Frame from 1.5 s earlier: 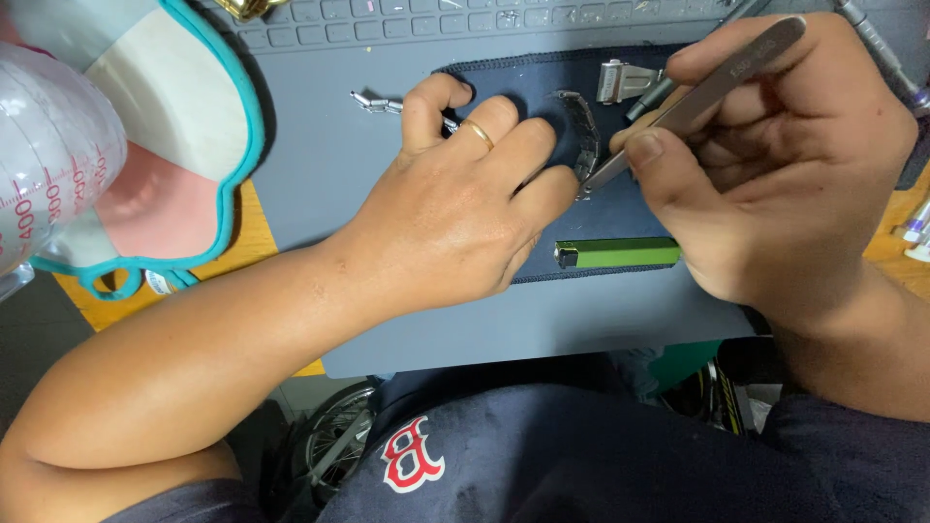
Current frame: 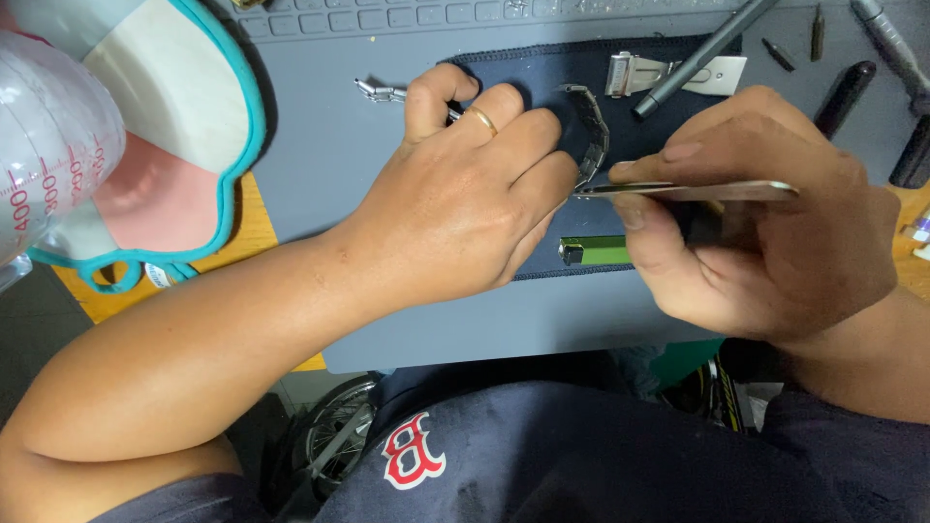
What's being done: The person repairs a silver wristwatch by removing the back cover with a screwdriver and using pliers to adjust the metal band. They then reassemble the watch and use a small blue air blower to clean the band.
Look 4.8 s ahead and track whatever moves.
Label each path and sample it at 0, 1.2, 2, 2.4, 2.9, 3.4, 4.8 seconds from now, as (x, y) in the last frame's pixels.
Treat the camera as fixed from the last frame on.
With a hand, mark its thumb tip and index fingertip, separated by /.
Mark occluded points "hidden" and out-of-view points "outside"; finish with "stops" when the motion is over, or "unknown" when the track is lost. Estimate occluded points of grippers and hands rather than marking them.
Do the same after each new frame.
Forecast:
silver wristwatch with metal band: (570, 182) (571, 169) (551, 188) (547, 197) (549, 200) (565, 194) (562, 193)
metal tweezers: (690, 190) (758, 111) stops
left hand: (547, 163)/(528, 191) (550, 170)/(528, 189) (575, 195)/(554, 189) (576, 198)/(557, 194) (574, 200)/(546, 197) (575, 214)/(546, 191) (568, 205)/(544, 182)
right hand: (617, 189)/(667, 162) (609, 176)/(579, 185) (592, 179)/(603, 165) (600, 180)/(615, 148) (618, 171)/(599, 174) (619, 164)/(614, 163) (628, 169)/(609, 164)

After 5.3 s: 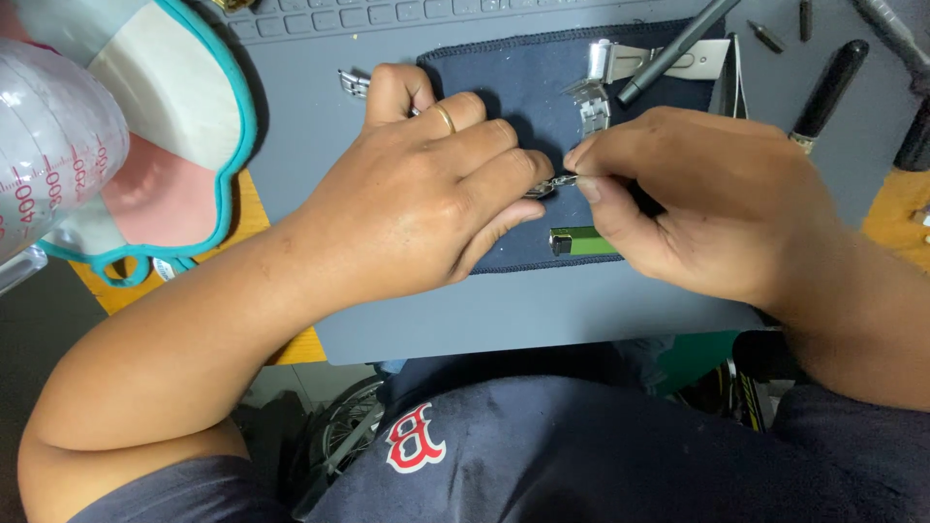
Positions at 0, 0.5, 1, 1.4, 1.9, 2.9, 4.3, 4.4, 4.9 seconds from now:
silver wristwatch with metal band: (546, 186) (547, 187) (562, 185) (558, 187) (567, 161) (580, 138) (588, 141) stops
left hand: (548, 196)/(528, 172) (542, 187)/(512, 180) (546, 172)/(532, 164) (548, 168)/(528, 174) (544, 165)/(527, 175) (561, 173)/(530, 184) (530, 151)/(539, 177) stops
right hand: (599, 171)/(587, 171) (599, 176)/(586, 178) (599, 179)/(592, 194) (594, 186)/(581, 196) (596, 186)/(589, 189) (595, 188)/(595, 195) (596, 197)/(606, 200) (594, 195)/(599, 195) (611, 173)/(595, 197)

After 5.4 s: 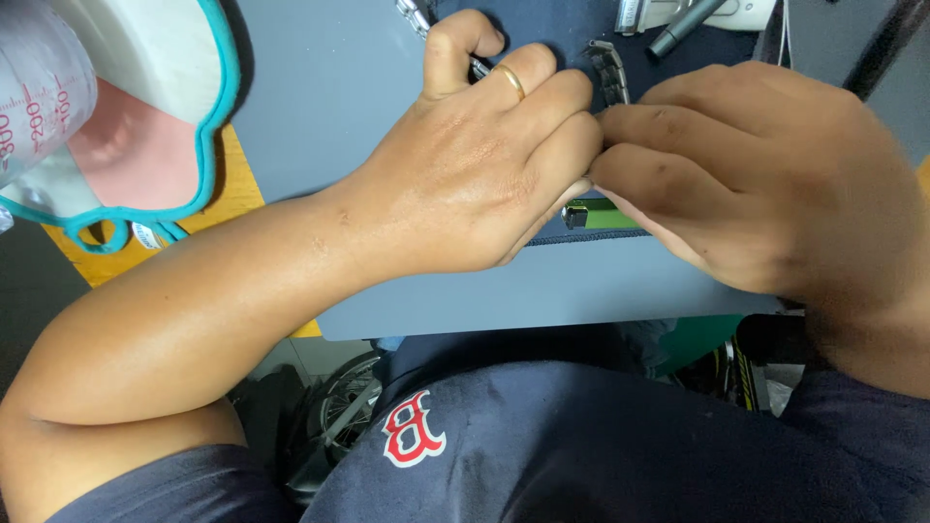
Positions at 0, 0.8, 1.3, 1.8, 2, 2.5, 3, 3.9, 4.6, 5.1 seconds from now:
silver wristwatch with metal band: (612, 90) (550, 174) (577, 155) (578, 161) (571, 158) (585, 168) (580, 148) (578, 136) (581, 134) (573, 139)
metal tweezers: (777, 41) (777, 41) (777, 41) (777, 41) (777, 41) (777, 41) (777, 41) (618, 145) (597, 143) (605, 139)
left hand: (579, 140)/(558, 147) (585, 219)/(562, 159) (589, 204)/(617, 91) (597, 205)/(616, 114) (592, 204)/(605, 118) (581, 174)/(560, 162) (576, 141)/(559, 129) (584, 135)/(554, 124) (589, 125)/(564, 121) (584, 138)/(553, 126)
right hand: (605, 164)/(605, 163) (585, 194)/(586, 172) (611, 175)/(654, 103) (631, 178)/(639, 134) (620, 178)/(660, 107) (816, 9)/outside (806, 52)/(877, 60) (640, 165)/(622, 146) (676, 150)/(615, 140) (639, 158)/(620, 127)

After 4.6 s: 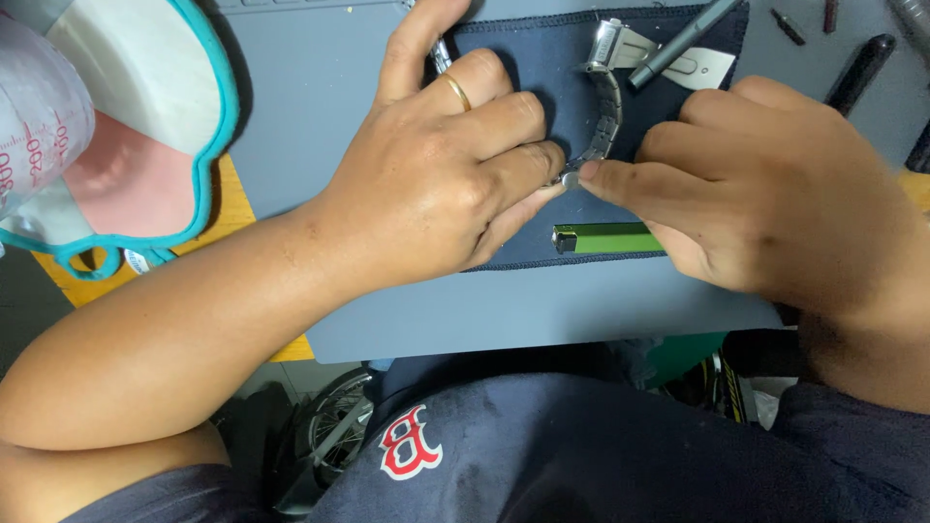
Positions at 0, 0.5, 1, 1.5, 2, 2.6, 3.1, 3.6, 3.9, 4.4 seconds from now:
silver wristwatch with metal band: (564, 173) (556, 177) (539, 164) (535, 164) (533, 166) (543, 165) (537, 165) (553, 152) (567, 139) (566, 134)
metal tweezers: (578, 180) (585, 179) (553, 166) (550, 166) (605, 179) (559, 154) (620, 181) (550, 164) (539, 159) (536, 158)
left hand: (571, 166)/(547, 160) (567, 177)/(538, 164) (551, 156)/(526, 143) (549, 157)/(520, 151) (543, 161)/(518, 160) (552, 169)/(527, 159) (547, 158)/(529, 147) (532, 143)/(494, 152) (519, 131)/(491, 140) (495, 125)/(486, 145)
right hand: (653, 184)/(597, 174) (619, 192)/(601, 164) (617, 155)/(575, 161) (609, 163)/(569, 162) (594, 176)/(560, 172) (610, 163)/(571, 161) (601, 186)/(604, 165) (593, 180)/(579, 159) (582, 173)/(558, 163) (571, 158)/(573, 172)

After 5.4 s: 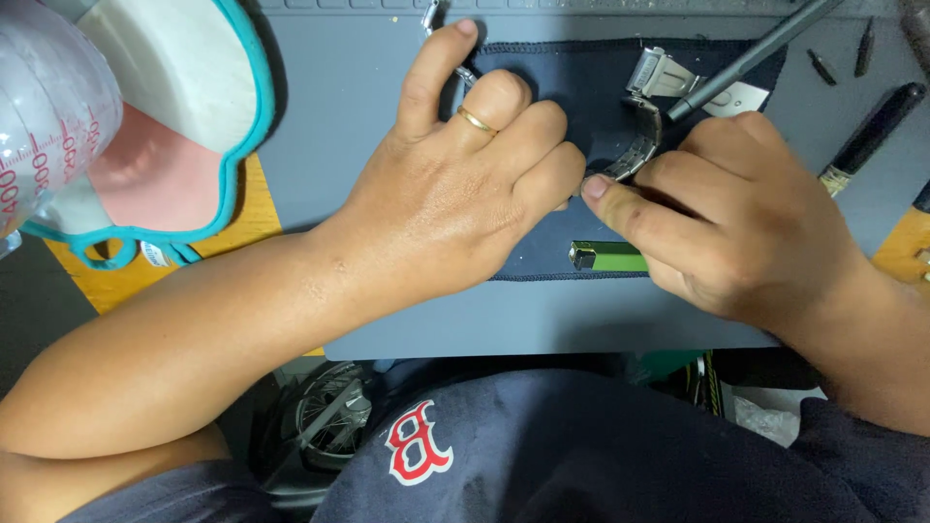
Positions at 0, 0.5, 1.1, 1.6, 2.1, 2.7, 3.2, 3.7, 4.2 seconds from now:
silver wristwatch with metal band: (613, 169) (612, 173) (612, 177) (591, 176) (533, 210) (574, 289) (592, 285) (598, 288) (598, 291)
metal tweezers: (634, 189) (642, 199) (646, 202) (604, 203) (713, 226) (756, 172) (695, 282) (694, 290) (692, 292)
left hand: (524, 149)/(532, 168) (526, 148)/(531, 170) (537, 147)/(532, 170) (568, 154)/(531, 165) (550, 262)/(553, 213) (575, 246)/(548, 297) (614, 246)/(572, 298) (622, 252)/(575, 299) (625, 259)/(582, 304)
right hand: (609, 187)/(605, 196) (611, 193)/(609, 201) (625, 194)/(610, 200) (630, 205)/(623, 193) (737, 184)/(711, 162) (774, 179)/(738, 122) (624, 262)/(645, 241) (627, 244)/(654, 250) (626, 257)/(653, 248)

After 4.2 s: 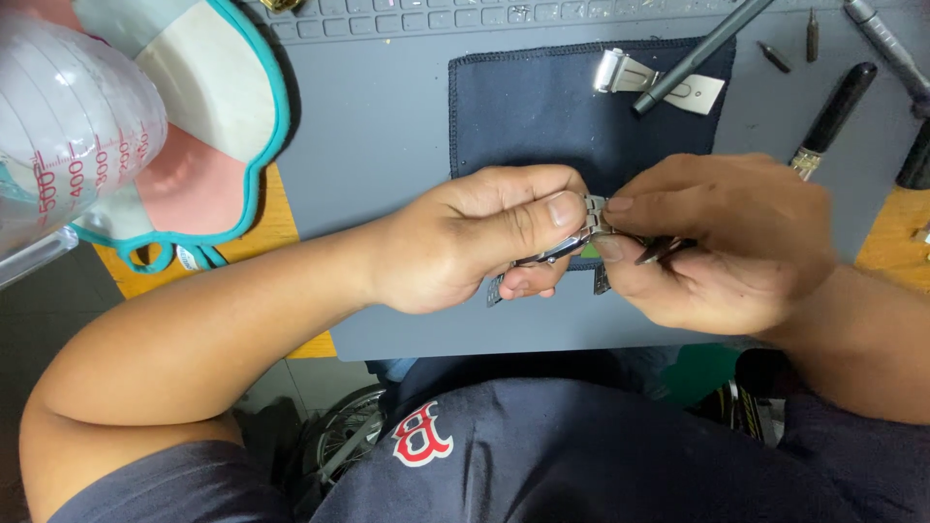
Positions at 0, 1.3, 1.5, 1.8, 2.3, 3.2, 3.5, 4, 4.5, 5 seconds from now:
silver wristwatch with metal band: (559, 244) (534, 275) (529, 275) (523, 272) (521, 273) (562, 176) (564, 178) (549, 170) (561, 145) (564, 139)
metal tweezers: (647, 245) (586, 260) (577, 260) (574, 257) (567, 261) (790, 163) (790, 163) hidden hidden hidden
blue plastic block tool: hidden hidden hidden hidden hidden hidden hidden (643, 183) (625, 179) (618, 180)
left hand: (575, 210)/(550, 261) (560, 292)/(545, 275) (556, 296)/(537, 278) (556, 294)/(534, 270) (550, 295)/(532, 274) (546, 156)/(517, 177) (535, 159)/(525, 171) (470, 161)/(496, 178) stops
right hand: (595, 228)/(616, 216) (579, 288)/(568, 210) (577, 289)/(579, 208) (573, 291)/(573, 197) (564, 273)/(580, 215) unknown

